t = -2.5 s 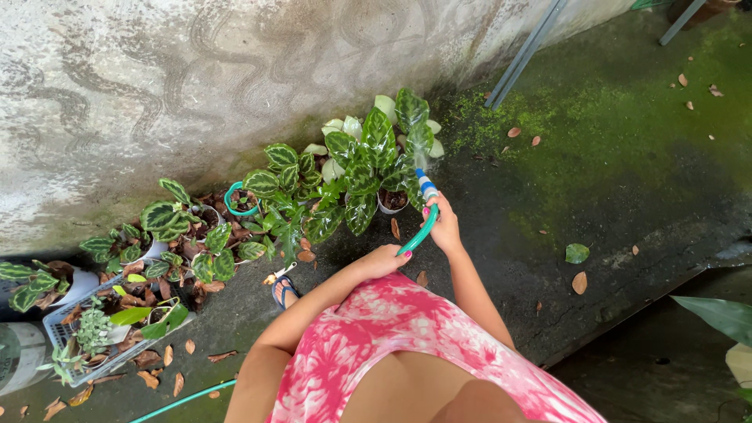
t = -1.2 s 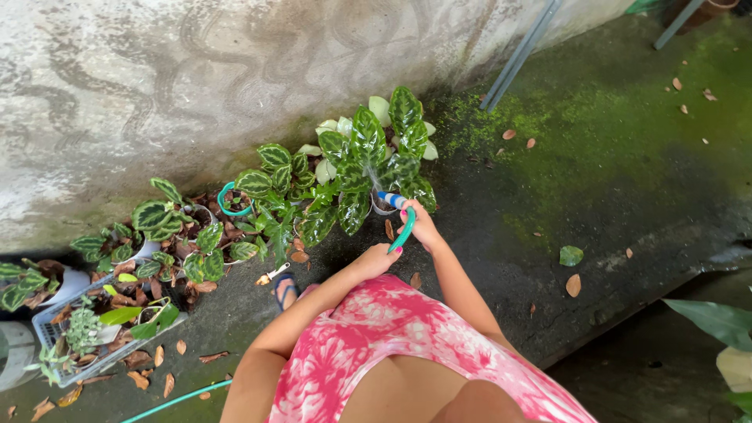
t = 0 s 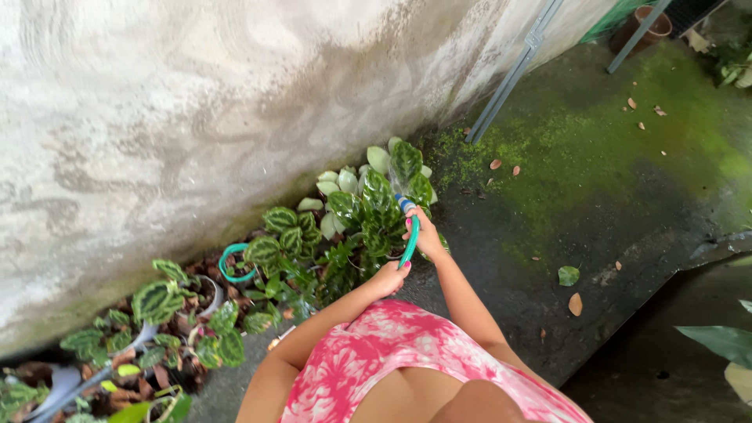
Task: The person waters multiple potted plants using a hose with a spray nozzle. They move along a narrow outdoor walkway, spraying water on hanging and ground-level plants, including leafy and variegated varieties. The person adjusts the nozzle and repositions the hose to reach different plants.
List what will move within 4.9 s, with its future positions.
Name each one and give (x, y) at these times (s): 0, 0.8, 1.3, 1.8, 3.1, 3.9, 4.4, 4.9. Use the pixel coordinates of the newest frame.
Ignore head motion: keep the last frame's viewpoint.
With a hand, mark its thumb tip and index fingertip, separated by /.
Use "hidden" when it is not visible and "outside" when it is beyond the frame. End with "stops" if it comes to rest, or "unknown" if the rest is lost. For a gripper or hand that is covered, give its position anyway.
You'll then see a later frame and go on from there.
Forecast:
green garden hose with blue and white spray nozzle: (408, 207) (380, 173) (355, 177) (340, 190) (363, 193) (390, 198) (360, 223) (432, 263)
left hand: (410, 261)/(404, 276) (376, 220)/(372, 236) (365, 213)/(366, 230) (364, 216)/(365, 233) (376, 230)/(374, 245) (380, 253)/(375, 266) (387, 256)/(383, 272) (437, 302)/(433, 316)
right hand: (405, 223)/(406, 216) (379, 188)/(380, 180) (352, 183)/(351, 175) (343, 192)/(342, 190) (363, 200)/(363, 194) (387, 214)/(388, 207) (365, 221)/(366, 219) (431, 265)/(433, 261)

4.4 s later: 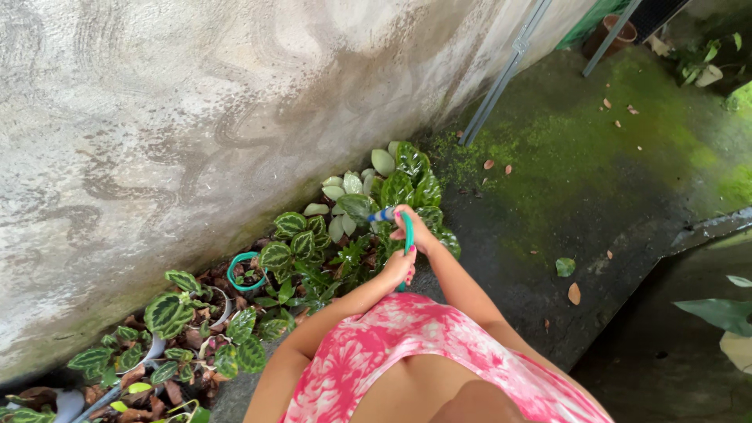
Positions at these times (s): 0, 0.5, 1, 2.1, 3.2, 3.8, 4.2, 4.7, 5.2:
green garden hose with blue and white spray nozzle: (388, 215) (458, 250) (414, 288) (456, 270) (484, 304) (458, 313) (444, 320) (443, 317) (464, 311)
left hand: (416, 245)/(413, 261) (465, 286)/(462, 301) (442, 321)/(444, 338) (467, 342)/(463, 353) (350, 344)/(353, 344) (344, 346)/(347, 343) (337, 348)/(340, 345) (333, 356)/(336, 353) (330, 358)/(333, 354)
right hand: (393, 213)/(393, 211) (457, 252)/(458, 248) (419, 289)/(417, 286) (478, 295)/(464, 295) (533, 324)/(525, 310) (503, 327)/(493, 314) (484, 332)/(475, 320) (476, 338)/(468, 323) (494, 337)/(489, 321)

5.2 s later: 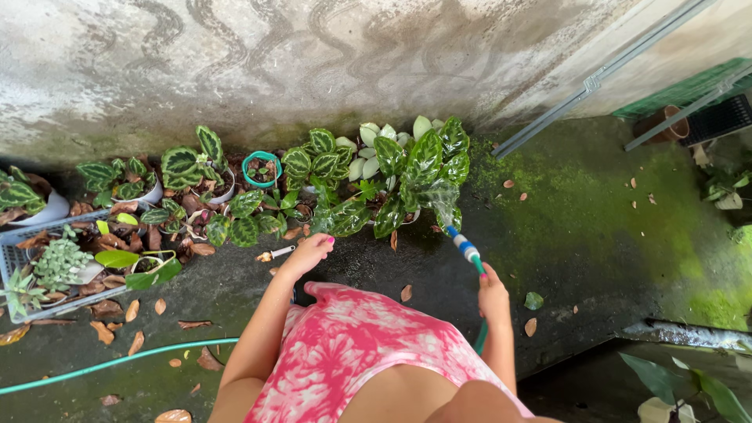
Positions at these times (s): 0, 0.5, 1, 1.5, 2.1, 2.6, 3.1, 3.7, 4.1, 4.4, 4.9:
green garden hose with blue and white spray nozzle: (465, 247) (446, 257) (459, 256) (454, 198) (470, 159) (506, 156) (509, 178) (475, 161) (413, 177) (396, 176) (372, 177)
left hand: (332, 241)/(333, 242) (316, 238)/(319, 237) (301, 235)/(302, 235) (307, 216)/(309, 214) (356, 179)/(354, 180) (364, 176)/(357, 176) (375, 177)/(367, 178) (370, 188)/(362, 187) (352, 196)/(343, 197) (323, 203)/(316, 205) (268, 192)/(264, 191)
right hand: (483, 275)/(482, 264) (476, 281)/(474, 271) (476, 291)/(479, 280) (475, 227)/(473, 218) (489, 177)/(486, 171) (519, 174)/(520, 169) (521, 192)/(520, 189) (492, 177)/(488, 171) (439, 183)/(432, 177) (418, 182)/(413, 175) (390, 194)/(388, 187)

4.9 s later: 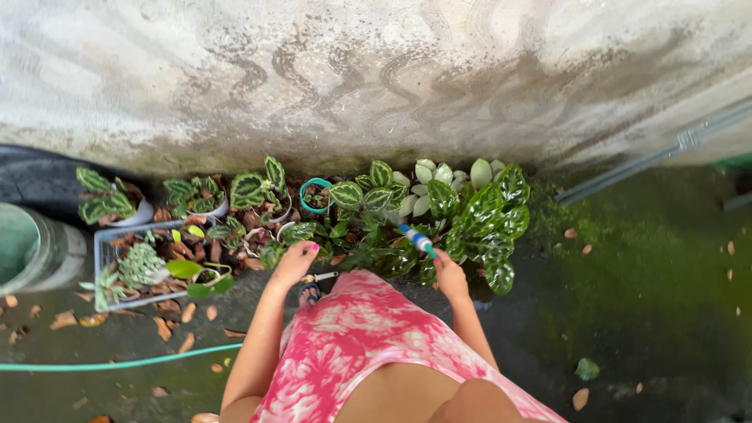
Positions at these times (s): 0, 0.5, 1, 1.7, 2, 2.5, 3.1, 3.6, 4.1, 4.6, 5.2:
green garden hose with blue and white spray nozzle: (421, 241) (407, 244) (416, 248) (418, 244) (411, 251) (374, 254) (372, 332) (362, 324) (358, 311) (376, 276) (368, 274)
left hand: (317, 247)/(313, 244) (314, 244)/(313, 242) (330, 242)/(327, 239) (324, 258)/(320, 254) (311, 254)/(309, 250) (231, 273)/(235, 267) (239, 275)/(246, 270) (236, 276)/(243, 270) (247, 275)/(252, 269) (243, 267)/(248, 261) (236, 275)/(239, 269)
right hand: (437, 261)/(436, 252) (424, 265)/(425, 255) (433, 265)/(432, 255) (432, 259)/(432, 249) (425, 267)/(426, 257) (386, 277)/(391, 267) (373, 358)/(381, 348) (363, 343)/(371, 332) (361, 328)/(369, 315) (387, 298)/(394, 286) (376, 292)/(379, 280)

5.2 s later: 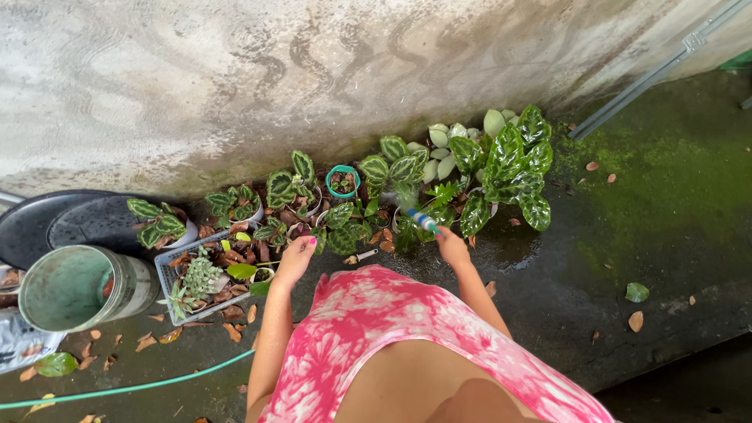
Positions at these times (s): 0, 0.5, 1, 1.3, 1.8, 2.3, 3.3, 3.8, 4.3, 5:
green garden hose with blue and white spray nozzle: (424, 221) (395, 228) (395, 232) (392, 236) (383, 252) (406, 246) (365, 235) (368, 234) (366, 240) (368, 233)
left hand: (313, 241)/(312, 239) (317, 250)/(315, 248) (316, 260)/(314, 257) (313, 263)/(311, 260) (313, 261)/(310, 259) (314, 264)/(312, 262) (315, 269)/(311, 265) (312, 270)/(309, 267) stops
right hand: (436, 234)/(436, 224) (413, 240)/(410, 229) (410, 246)/(409, 234) (409, 252)/(405, 240) (402, 265)/(398, 257) (420, 257)/(419, 247) (393, 253)/(389, 242) (392, 246)/(388, 235) stops

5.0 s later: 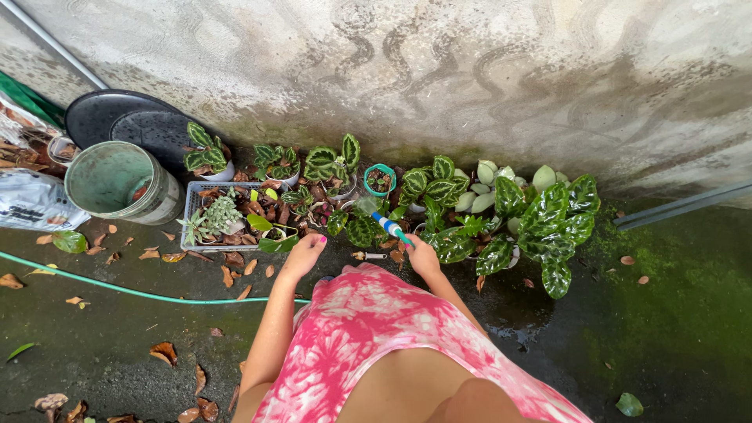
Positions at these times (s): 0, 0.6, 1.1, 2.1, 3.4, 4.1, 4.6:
green garden hose with blue and white spray nozzle: (390, 227) (390, 231) (388, 235) (387, 258) (163, 239) (184, 232) (176, 234)
left hand: (324, 239)/(321, 237) (329, 243)/(325, 240) (333, 253)/(328, 251) (325, 251)/(320, 250) (172, 214)/(179, 209) (150, 240)/(161, 234) (152, 239)/(163, 236)
right hand: (407, 246)/(406, 234) (405, 249)/(404, 237) (405, 249)/(402, 239) (401, 272)/(400, 261) (199, 254)/(197, 241) (208, 244)/(206, 234) (198, 246)/(198, 236)

